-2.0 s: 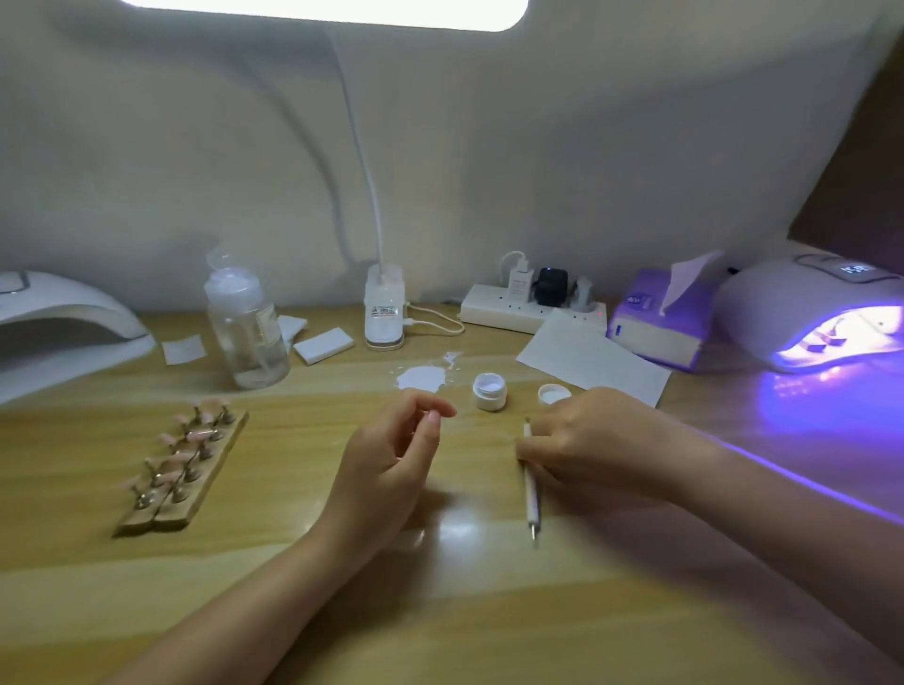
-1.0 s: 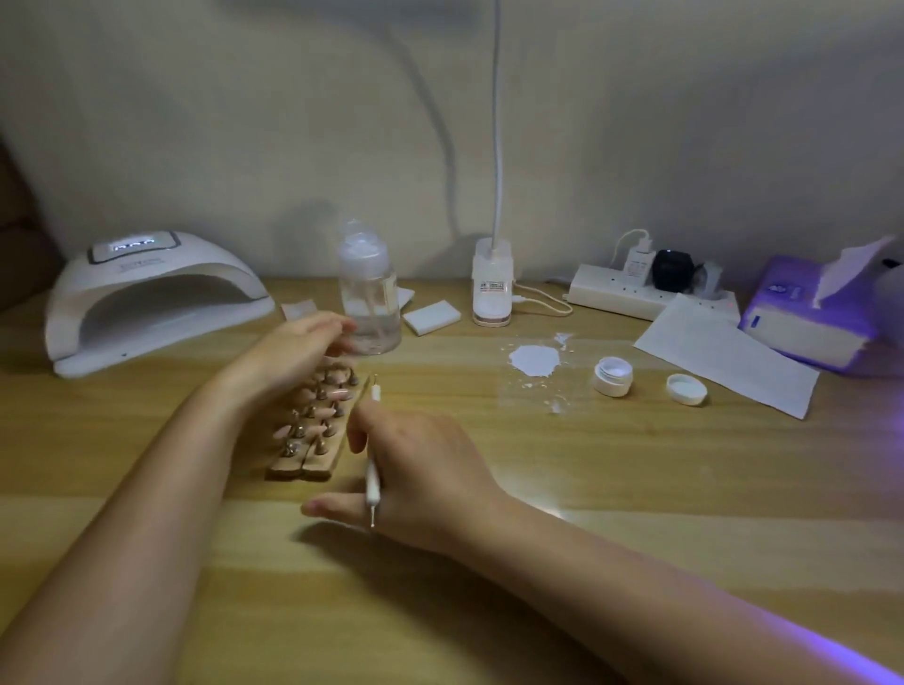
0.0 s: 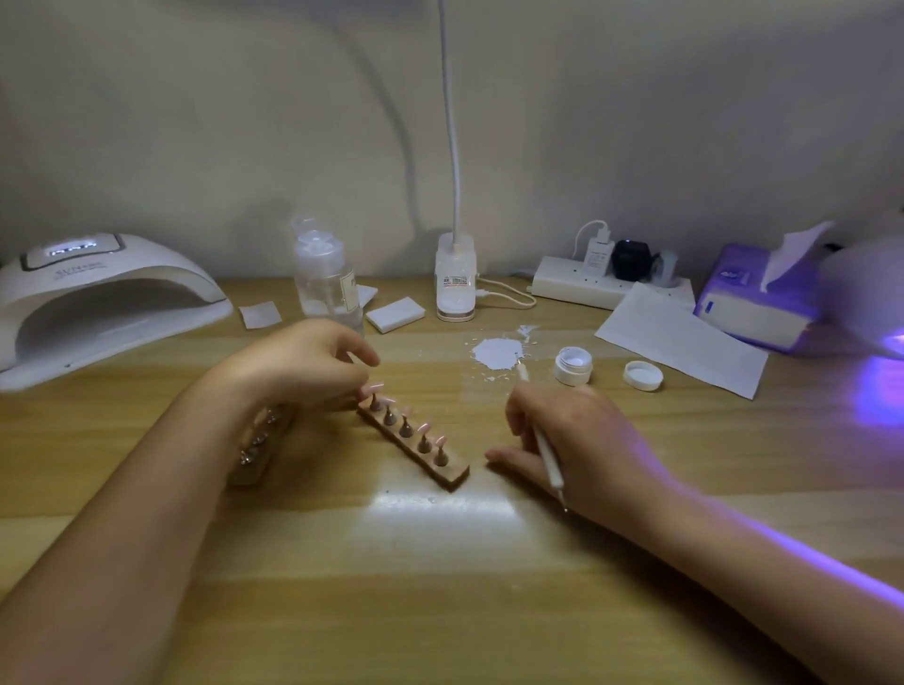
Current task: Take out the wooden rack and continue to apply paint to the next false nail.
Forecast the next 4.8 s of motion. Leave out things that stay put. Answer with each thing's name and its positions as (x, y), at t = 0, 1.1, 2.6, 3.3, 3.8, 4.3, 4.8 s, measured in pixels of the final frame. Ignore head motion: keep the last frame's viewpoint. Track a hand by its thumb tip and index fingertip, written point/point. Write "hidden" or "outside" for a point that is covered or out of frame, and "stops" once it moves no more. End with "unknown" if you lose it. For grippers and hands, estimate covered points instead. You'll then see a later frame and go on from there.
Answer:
white dotting pen: (544, 441) (640, 442) (707, 295) (619, 307) (613, 306) (608, 306) (684, 287)
wooden nail rack: (412, 441) (551, 494) (633, 422) stops
pink false nail on metal stand: (373, 397) (513, 507) (574, 403) stops
pink false nail on metal stand: (388, 411) (530, 488) (598, 404) stops
left hand: (371, 372)/(391, 360) (533, 605)/(536, 447) (577, 412)/(580, 405) stops
right hand: (483, 460)/(514, 435) (567, 478)/(599, 430) (627, 269)/(649, 302) (565, 331)/(592, 332) (564, 331)/(587, 331) (561, 334)/(586, 331) (608, 279)/(630, 296)

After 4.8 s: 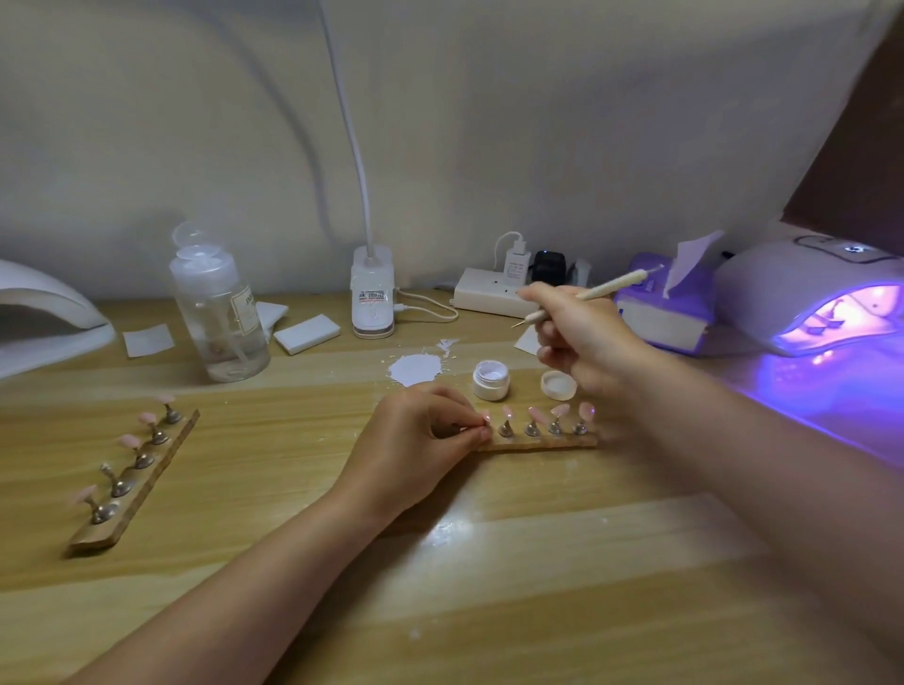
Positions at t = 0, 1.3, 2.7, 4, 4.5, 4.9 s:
white dotting pen: (586, 295) (627, 424) stops
pink false nail on metal stand: (486, 422) (517, 448) (520, 455) stops
left hand: (490, 429)/(495, 419) (516, 455)/(535, 449) (521, 460)/(549, 451) (524, 459)/(551, 455) (523, 461)/(551, 440) (520, 460)/(552, 451)
right hand: (516, 290)/(536, 305) (520, 410)/(565, 434) stops

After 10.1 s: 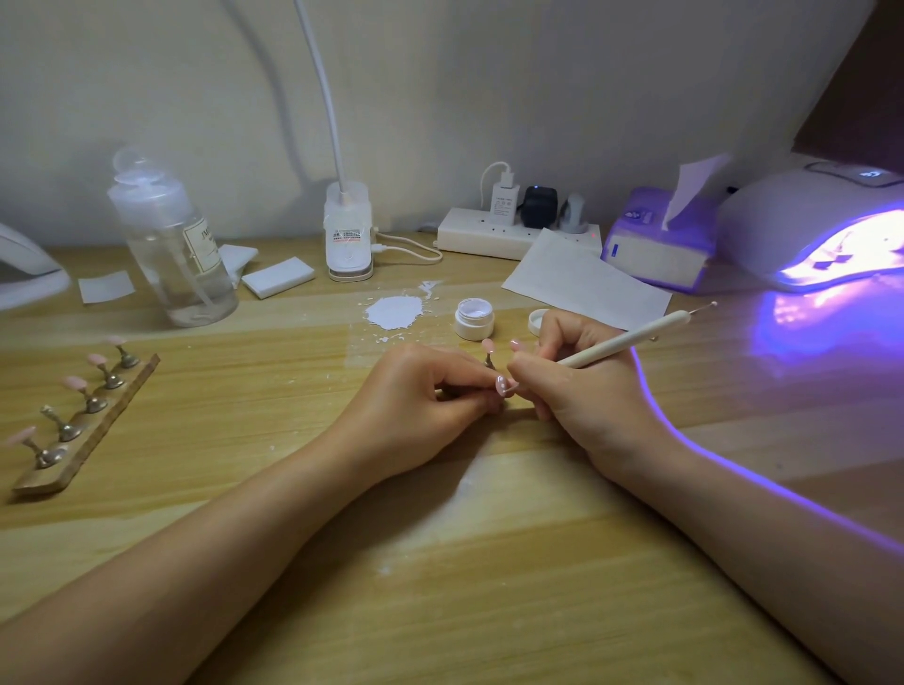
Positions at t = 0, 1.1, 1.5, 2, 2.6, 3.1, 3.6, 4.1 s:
left hand: (499, 397)/(527, 372) (503, 389)/(523, 383) (502, 387)/(527, 381) (503, 388)/(527, 390) (499, 392)/(521, 394) (500, 391)/(521, 394) (500, 391)/(524, 392) (502, 390)/(527, 389)
right hand: (496, 359)/(547, 373) (507, 320)/(558, 352) (491, 345)/(542, 366) (494, 343)/(540, 369) (494, 344)/(540, 371) stops

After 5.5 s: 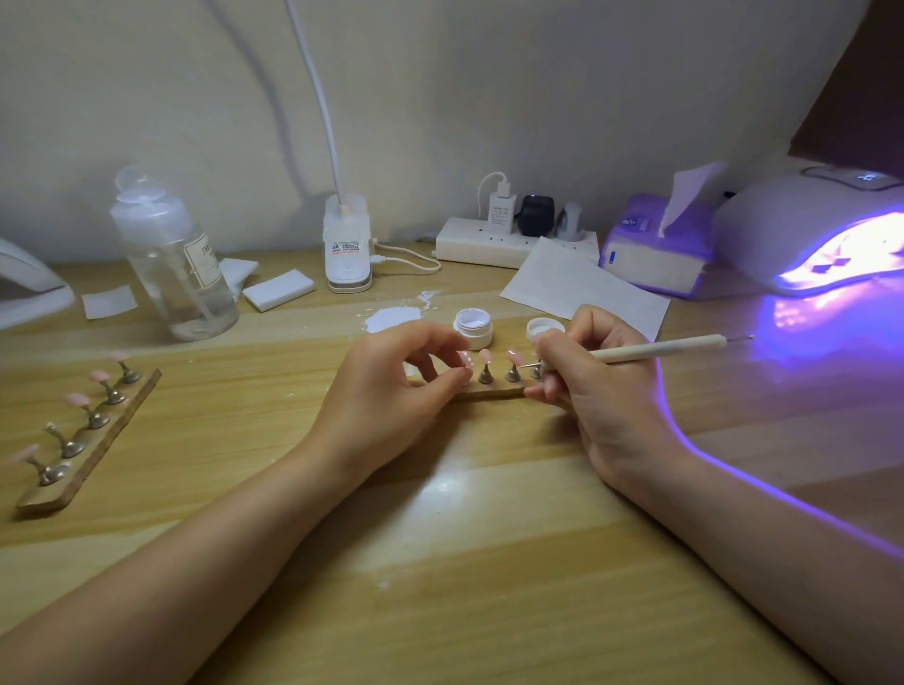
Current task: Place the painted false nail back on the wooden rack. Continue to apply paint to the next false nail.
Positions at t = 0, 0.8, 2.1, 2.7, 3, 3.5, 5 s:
white dotting pen: (636, 352) (631, 353) (651, 365) (560, 239) (528, 251) (505, 258) (647, 363)
pink false nail on metal stand: (465, 362) (459, 365) (446, 366) (446, 366) (446, 366) (446, 366) hidden
pink false nail on metal stand: (486, 364) (486, 364) (486, 361) (483, 358) (479, 354) (479, 355) (518, 405)
left hand: (467, 371)/(474, 350) (474, 391)/(482, 342) (494, 359)/(484, 356) (491, 366)/(492, 365) (489, 359)/(490, 365) (489, 360)/(490, 361) (521, 417)/(533, 405)
right hand: (525, 331)/(568, 356) (521, 338)/(560, 355) (532, 305)/(574, 338) (467, 240)/(500, 259) (468, 288)/(491, 287) (456, 297)/(480, 297) (518, 330)/(567, 382)

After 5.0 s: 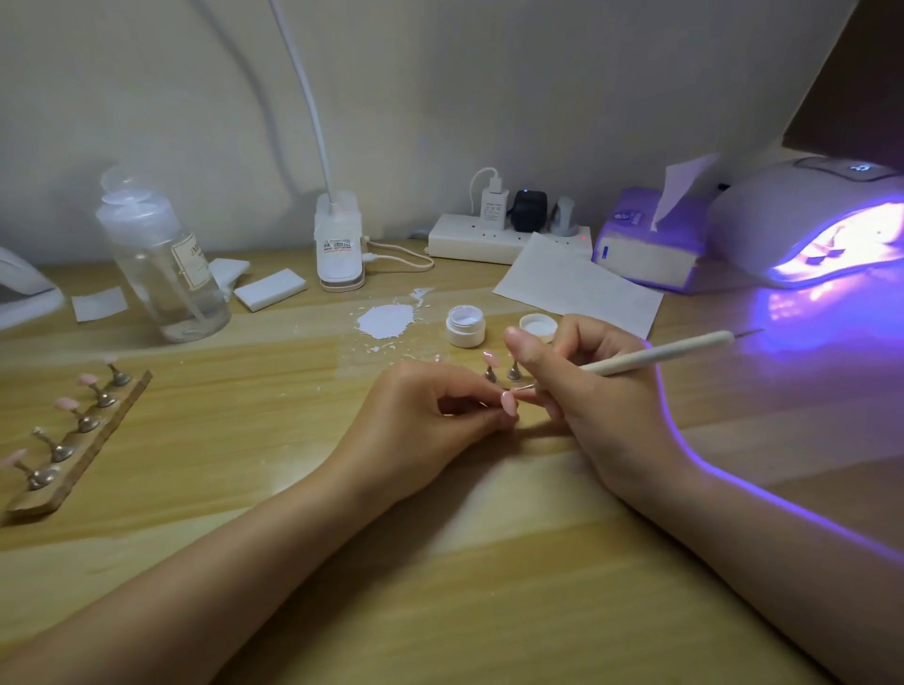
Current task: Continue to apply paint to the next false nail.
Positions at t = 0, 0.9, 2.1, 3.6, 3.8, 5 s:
right hand: (506, 327)/(556, 379) (504, 351)/(549, 379) stops

